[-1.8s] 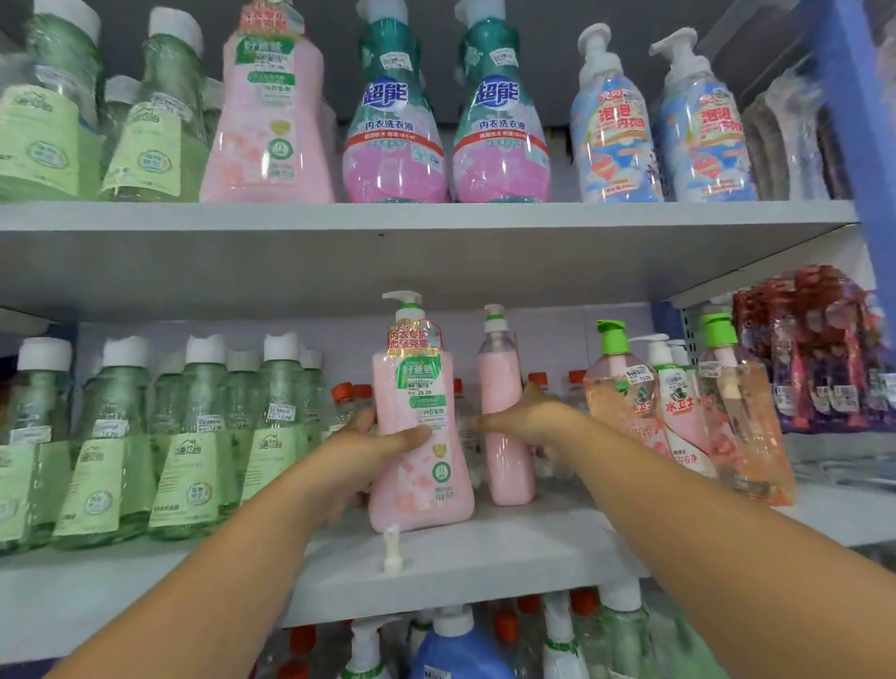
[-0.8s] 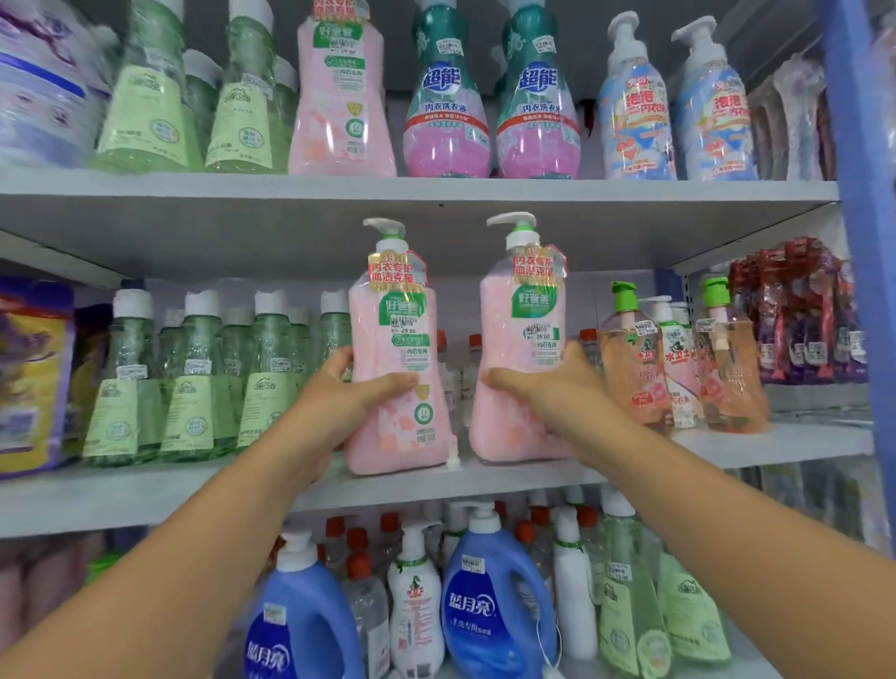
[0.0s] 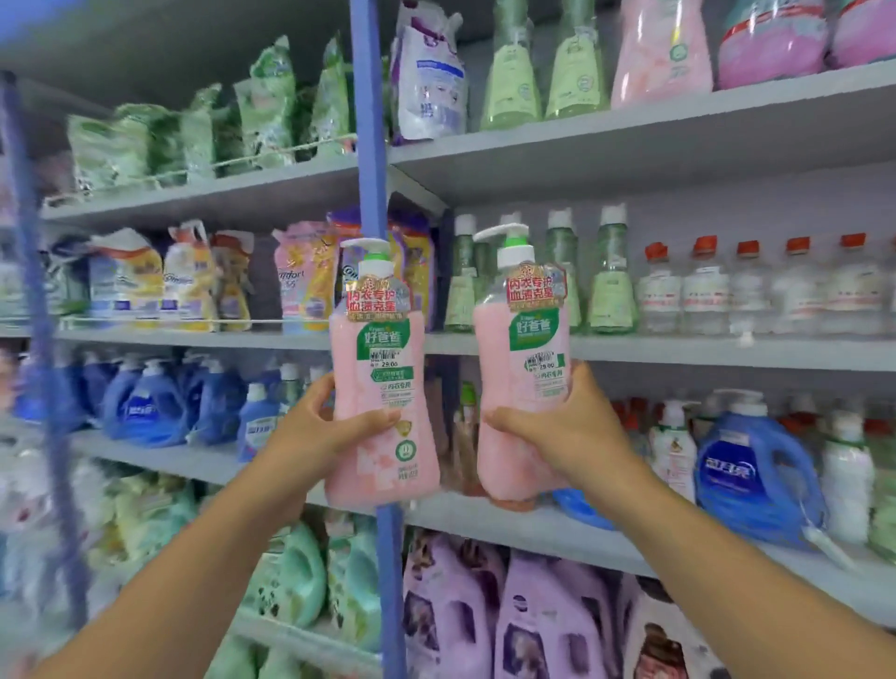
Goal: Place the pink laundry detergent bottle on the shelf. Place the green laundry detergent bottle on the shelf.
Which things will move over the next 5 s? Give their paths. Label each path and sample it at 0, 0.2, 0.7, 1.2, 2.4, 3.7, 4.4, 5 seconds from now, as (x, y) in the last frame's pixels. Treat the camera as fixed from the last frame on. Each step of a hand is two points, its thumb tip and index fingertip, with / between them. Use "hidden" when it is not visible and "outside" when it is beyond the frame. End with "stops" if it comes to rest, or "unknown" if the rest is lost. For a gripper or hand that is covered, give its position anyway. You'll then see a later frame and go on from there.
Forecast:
pink pump detergent bottle: (381, 399) (255, 430) (217, 434) (281, 438) (313, 432) (318, 420) stops
pink pump detergent bottle: (524, 385) (396, 411) (293, 434) (343, 427) (379, 436) (352, 422) stops
green bottle with white cap: hidden hidden hidden (247, 411) (247, 411) (227, 413) (204, 422) (256, 386)
green bottle with white cap: hidden hidden hidden hidden (290, 413) (300, 417) (266, 432) (356, 397)
left hand: (397, 416)/(378, 381) (271, 447)/(265, 414) (224, 452)/(223, 424) (281, 463)/(281, 438) (313, 451)/(313, 426) (248, 436)/(241, 410) (214, 459)/(218, 427) (270, 434)/(264, 387)
right hand: (487, 416)/(537, 380) (342, 443)/(404, 405) (252, 460)/(299, 427) (298, 448)/(354, 421) (343, 451)/(395, 430) (278, 428)/(306, 413) (227, 442)/(267, 417) (296, 420)/(339, 387)

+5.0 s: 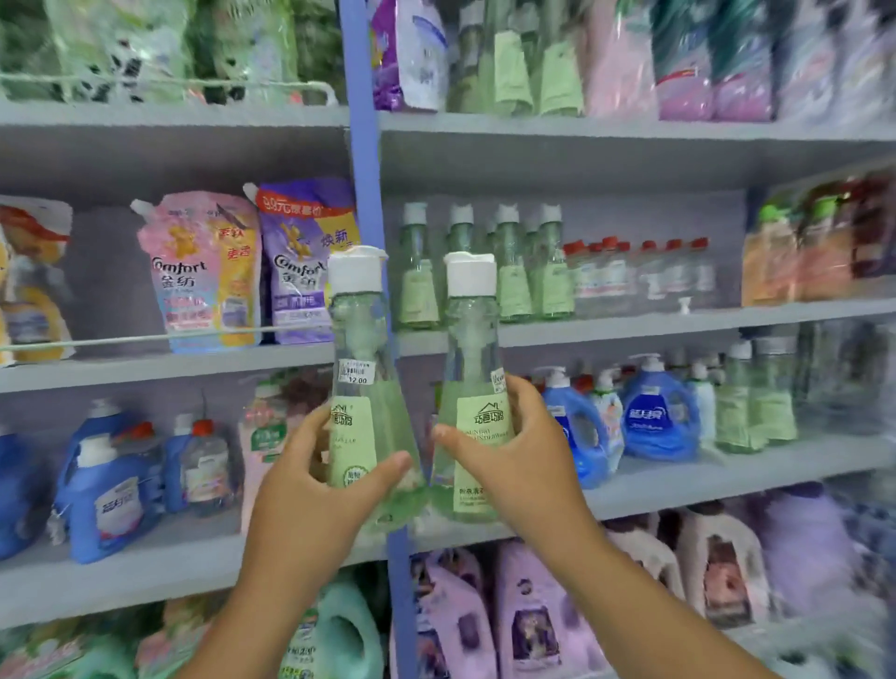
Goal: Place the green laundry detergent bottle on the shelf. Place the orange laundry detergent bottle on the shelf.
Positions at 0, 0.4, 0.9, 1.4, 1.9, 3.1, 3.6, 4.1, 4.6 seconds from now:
green bottle with white cap: (368, 399) (491, 270) (461, 257) (448, 260) (438, 264) stops
green bottle with white cap: (475, 392) (541, 279) (520, 260) (495, 260) (482, 265) stops
orange bottle with green pump: (453, 444) (453, 444) (453, 444) (453, 444) (453, 444) (455, 442) (462, 454) (471, 448) (471, 448)
left hand: (406, 460)/(346, 402) (522, 316)/(452, 268) (493, 278)/(440, 259) (462, 299)/(430, 273) (454, 304)/(424, 287) (475, 447)/(453, 418) (494, 467)/(450, 457) (528, 439)/(490, 422) (601, 396)/(543, 385)
right hand: (436, 432)/(483, 380) (521, 300)/(562, 252) (507, 268)/(536, 243) (494, 302)/(502, 284) (473, 305)/(496, 287) (491, 459)/(509, 439) (518, 460)/(521, 439) (537, 441)/(542, 424) (675, 404)/(684, 386)

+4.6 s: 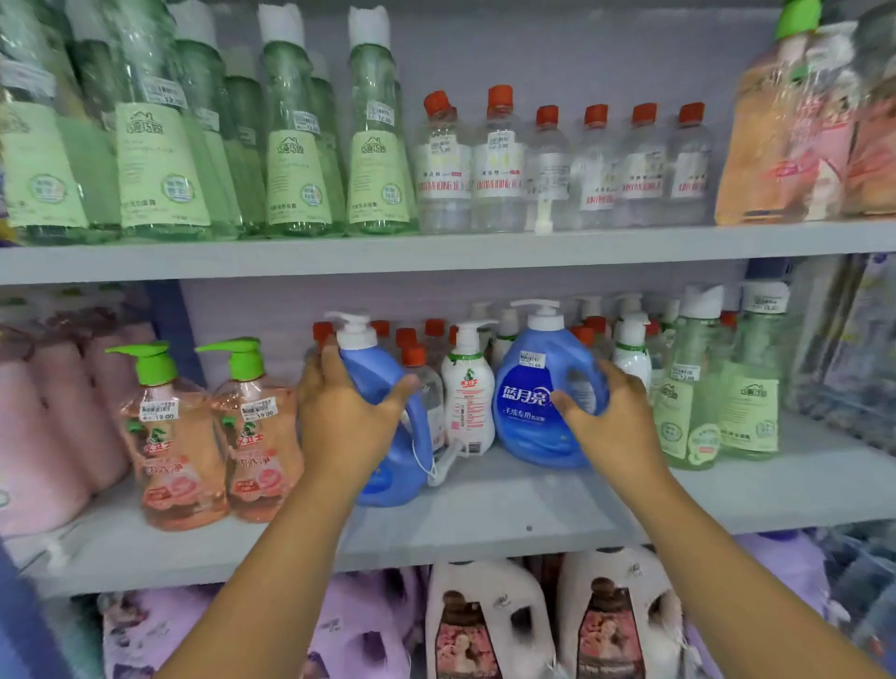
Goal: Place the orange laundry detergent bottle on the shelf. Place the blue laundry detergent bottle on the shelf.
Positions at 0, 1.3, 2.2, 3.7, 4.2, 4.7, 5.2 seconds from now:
blue pump detergent bottle: (375, 420) (382, 483) outside outside stops
blue pump detergent bottle: (549, 395) (552, 454) outside outside outside stops
left hand: (412, 378)/(335, 351) (397, 524)/(353, 485) unknown
right hand: (552, 394)/(583, 365) (554, 517)/(550, 456) outside outside outside outside outside

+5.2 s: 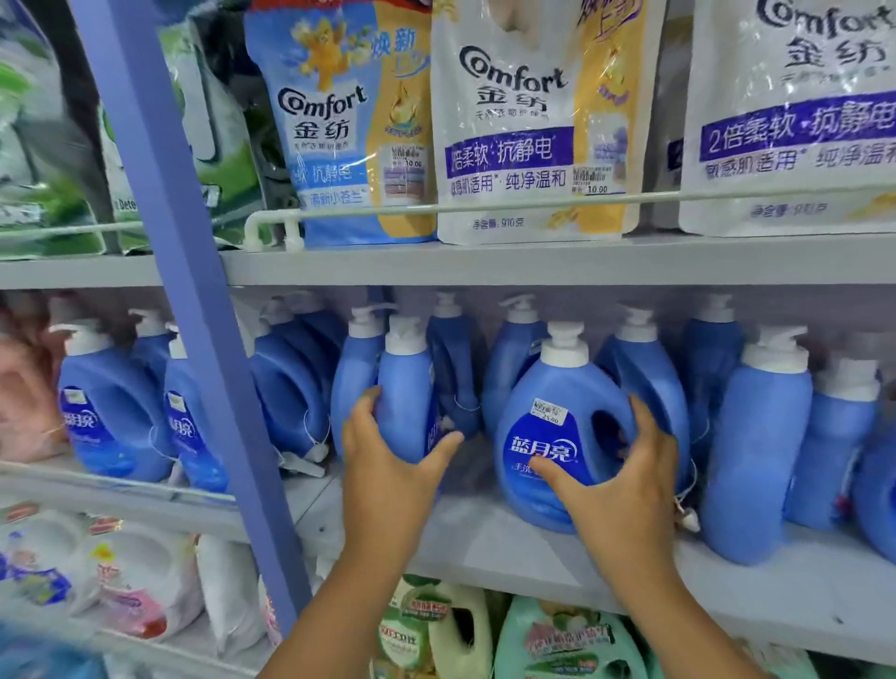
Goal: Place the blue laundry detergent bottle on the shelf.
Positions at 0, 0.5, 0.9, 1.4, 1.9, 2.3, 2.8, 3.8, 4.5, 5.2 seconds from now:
blue pump detergent bottle: (567, 441) (612, 436) (527, 406) stops
blue pump detergent bottle: (410, 406) (473, 437) (475, 437) (546, 463) (573, 480) (562, 472) (578, 472) (540, 450) (483, 421) (420, 392)
blue pump detergent bottle: (356, 385) (356, 385) (356, 385) (375, 407) (478, 430) (473, 423) (473, 423) (458, 407) (420, 375) (401, 324)
blue pump detergent bottle: (454, 364) (454, 364) (454, 364) (454, 364) (454, 364) (436, 359) (412, 362) (337, 330) (337, 330) hidden
left hand: (452, 429)/(388, 390) (475, 459)/(445, 404) (407, 406)/(392, 377) (385, 411)/(353, 380) (471, 442)/(463, 394) (465, 357)/(418, 321) (460, 354)/(395, 323) (463, 416)/(454, 377) (401, 380)/(387, 352) (401, 396)/(384, 377)
right hand: (532, 465)/(630, 396) (590, 457)/(704, 413) (443, 398)/(521, 329) (490, 390)/(560, 328) (511, 410)/(568, 364) (499, 506)/(627, 413) (510, 514)/(634, 432) (479, 509)/(589, 419) (431, 475)/(528, 378) (398, 452)/(458, 366)

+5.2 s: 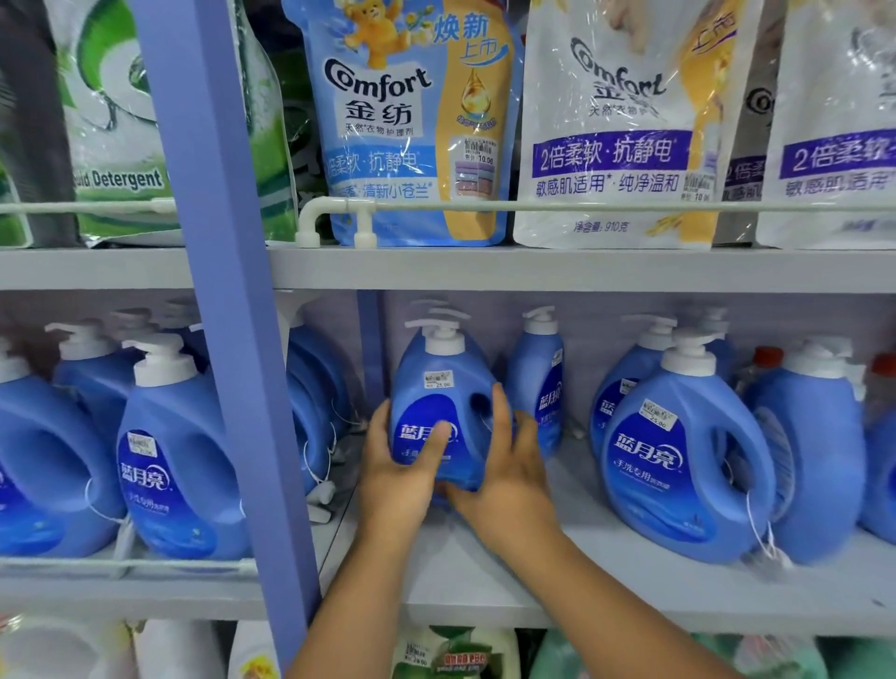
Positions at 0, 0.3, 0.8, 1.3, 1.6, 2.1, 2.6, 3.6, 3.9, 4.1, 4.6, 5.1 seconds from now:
blue pump detergent bottle: (686, 459) (686, 459) (686, 459) (686, 459) (686, 459) (686, 459) (644, 453) (563, 378) (598, 377) stops
blue pump detergent bottle: (442, 417) (444, 427) (443, 420) (440, 410) (472, 388) (472, 388) (472, 388) (472, 388) (472, 388) (472, 388) (472, 388) hidden
blue pump detergent bottle: (536, 381) (534, 394) (546, 421) (487, 512) (443, 503) (423, 482) (451, 468) (456, 448) (455, 452) (456, 459) stops
blue pump detergent bottle: (627, 389) (627, 389) (627, 389) (627, 389) (627, 389) (627, 389) (627, 389) (627, 389) (687, 380) (681, 408) (611, 431) (573, 408)
left hand: (437, 423)/(402, 402) (443, 436)/(391, 401) (439, 428)/(388, 396) (433, 427)/(382, 398) (442, 480)/(405, 425) (402, 463)/(354, 412) (443, 488)/(373, 423) (457, 513)/(373, 420) (456, 507)/(369, 420) (457, 501)/(367, 419) (474, 522)/(380, 431) (475, 524)/(382, 428)
right hand: (429, 488)/(495, 386) (530, 352)/(551, 343) (527, 353)/(576, 351) (478, 455)/(545, 386) (434, 538)/(551, 414) (655, 443)/(704, 395) (614, 449)/(661, 391) (536, 412)/(583, 336) (621, 371)/(675, 340) (631, 393)/(679, 352) (585, 423)/(604, 381) (541, 435)/(607, 361)

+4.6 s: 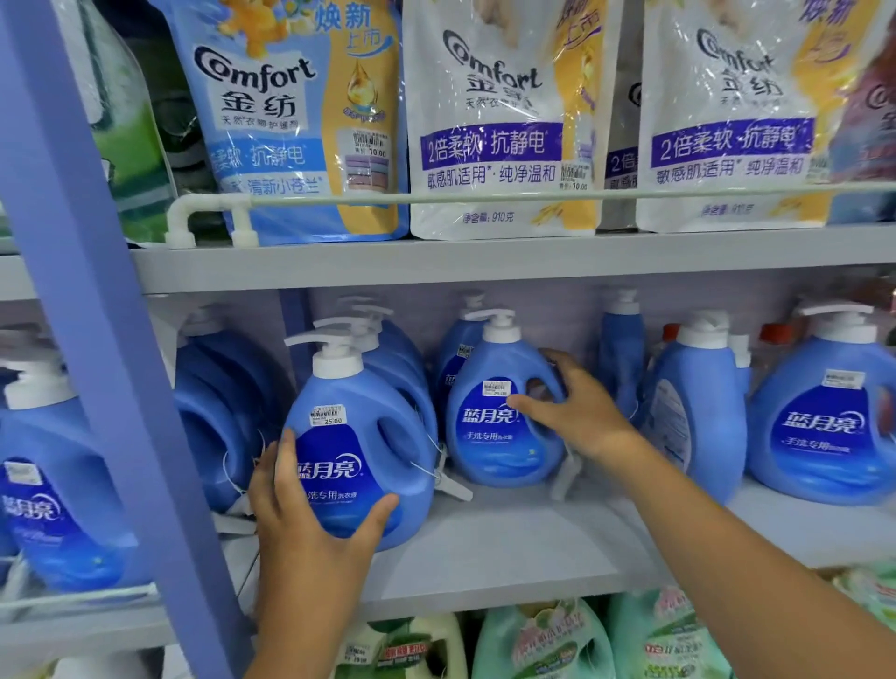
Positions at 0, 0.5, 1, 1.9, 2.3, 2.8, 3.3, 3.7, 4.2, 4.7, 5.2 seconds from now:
blue pump detergent bottle: (694, 416) (694, 416) (692, 415) (531, 434) (502, 431) (521, 426) (521, 426) (521, 426) hidden hidden hidden
blue pump detergent bottle: (826, 417) (826, 417) (826, 417) (826, 417) (826, 417) (826, 417) (826, 417) (826, 417) (805, 411) (780, 427) (632, 445)
blue pump detergent bottle: (505, 410) (481, 392) (493, 378) (493, 378) (493, 378) hidden hidden hidden hidden hidden hidden
blue pump detergent bottle: (620, 357) (620, 357) (620, 357) (620, 357) (620, 357) (637, 380) (630, 446) (519, 459) (509, 459) (541, 450) (538, 451)
left hand: (398, 512)/(293, 431) (400, 514)/(296, 428) (390, 512)/(285, 439) (398, 494)/(288, 426) (382, 505)/(272, 437) (393, 496)/(284, 429) (377, 480)/(293, 443) (378, 485)/(294, 441) (449, 510)/(347, 459) (557, 440)/(468, 394) (558, 457)/(465, 401)
right hand: (506, 405)/(524, 364) (470, 420)/(528, 345) (655, 437)/(732, 391) (473, 481)/(560, 374) (453, 466)/(536, 373) (616, 368)/(628, 377) (603, 475)/(658, 385) (510, 508)/(565, 390) (780, 429)/(868, 386) (889, 438)/(855, 396) (714, 442)/(712, 380)

